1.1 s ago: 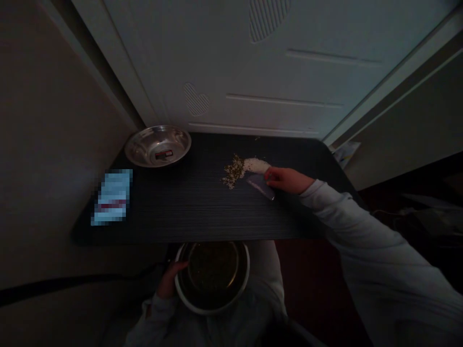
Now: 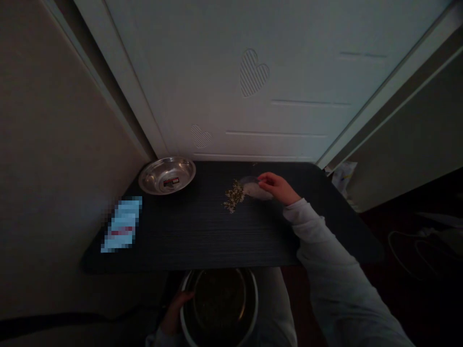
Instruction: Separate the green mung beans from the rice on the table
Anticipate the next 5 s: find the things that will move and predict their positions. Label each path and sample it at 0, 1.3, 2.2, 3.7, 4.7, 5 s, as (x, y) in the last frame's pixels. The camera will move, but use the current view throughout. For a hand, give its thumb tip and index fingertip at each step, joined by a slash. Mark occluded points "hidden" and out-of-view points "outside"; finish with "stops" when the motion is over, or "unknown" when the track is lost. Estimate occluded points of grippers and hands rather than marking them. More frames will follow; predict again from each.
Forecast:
clear plastic scraper: (251, 185) (225, 216) (220, 222) (224, 222) (190, 217) (189, 218)
left hand: (196, 291)/(196, 298) (201, 289)/(198, 292) (196, 289)/(192, 291) (198, 287)/(199, 290) (196, 290)/(200, 283) (196, 290)/(199, 280)
right hand: (257, 185)/(256, 183) (234, 212)/(231, 210) (226, 222)/(223, 220) (233, 221)/(231, 221) (197, 214)/(191, 211) (195, 218)/(190, 215)

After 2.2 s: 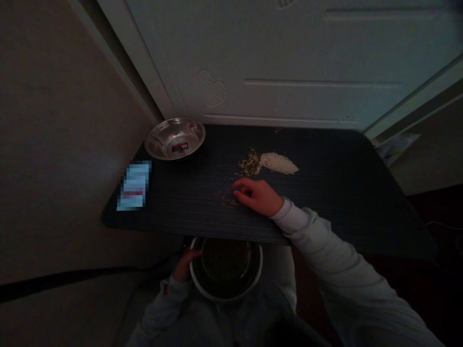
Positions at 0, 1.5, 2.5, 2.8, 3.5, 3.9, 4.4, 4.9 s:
clear plastic scraper: (229, 194) (234, 193) (197, 185) (196, 186) (195, 189) (193, 196) (208, 194) (204, 200)
left hand: (204, 250)/(200, 251) (205, 249)/(206, 251) (204, 250)/(207, 245) (203, 250)/(207, 243) (202, 251)/(203, 251) (199, 249)/(199, 252) (201, 251)/(202, 252) (203, 251)/(204, 251)
right hand: (236, 194)/(232, 191) (243, 194)/(241, 193) (204, 183)/(198, 179) (202, 186)/(197, 183) (200, 187)/(194, 184) (199, 197)/(193, 193) (213, 189)/(211, 186) (207, 200)/(205, 197)

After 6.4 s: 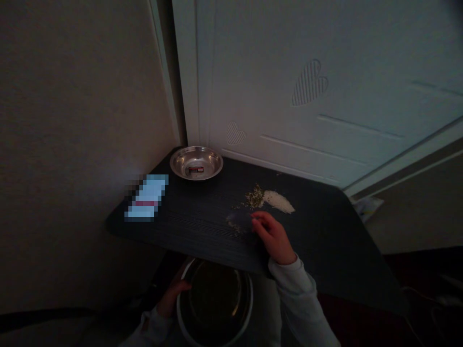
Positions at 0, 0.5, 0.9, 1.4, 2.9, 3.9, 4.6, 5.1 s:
clear plastic scraper: (242, 221) (255, 224) (256, 226) (259, 228) stops
white-rimmed bowl of mung beans: (215, 300) (217, 291) (220, 293) (217, 290) stops
left hand: (193, 284)/(192, 287) (198, 283)/(203, 267) (203, 280)/(204, 276) (200, 271)/(200, 266) (203, 269)/(202, 266) stops
right hand: (252, 222)/(249, 220) (267, 227)/(264, 223) (270, 226)/(266, 223) (272, 225)/(269, 223) (272, 229)/(267, 223) (273, 229)/(267, 222) (272, 228)/(267, 222) (276, 227)/(272, 220)

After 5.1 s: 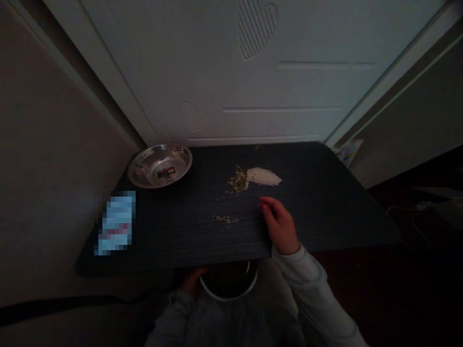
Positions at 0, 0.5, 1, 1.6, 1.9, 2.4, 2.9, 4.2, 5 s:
clear plastic scraper: (249, 209) (250, 208) (254, 216) (253, 214) (255, 215) (256, 214) (252, 216) (244, 218) (239, 219)
right hand: (264, 206)/(259, 200) (264, 207)/(260, 201) (269, 214)/(265, 208) (267, 213)/(263, 207) (269, 212)/(267, 207) (269, 212)/(266, 206) (265, 215)/(262, 208) (259, 217)/(255, 211) (255, 216)/(249, 211)

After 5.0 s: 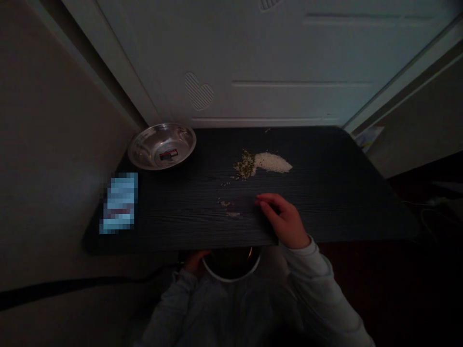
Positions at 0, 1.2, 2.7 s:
clear plastic scraper: (245, 205) (251, 205) (244, 235)
right hand: (261, 203)/(255, 198) (268, 205)/(264, 199) (255, 238)/(248, 237)

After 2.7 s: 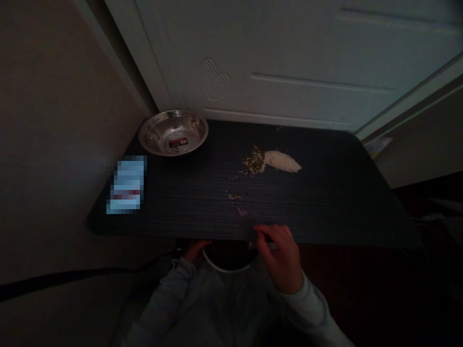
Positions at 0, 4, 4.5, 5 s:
clear plastic scraper: (248, 228) (253, 179) (252, 187) (250, 196)
right hand: (259, 233)/(253, 231) (267, 178)/(257, 174) (266, 183)/(257, 181) (261, 189)/(255, 189)

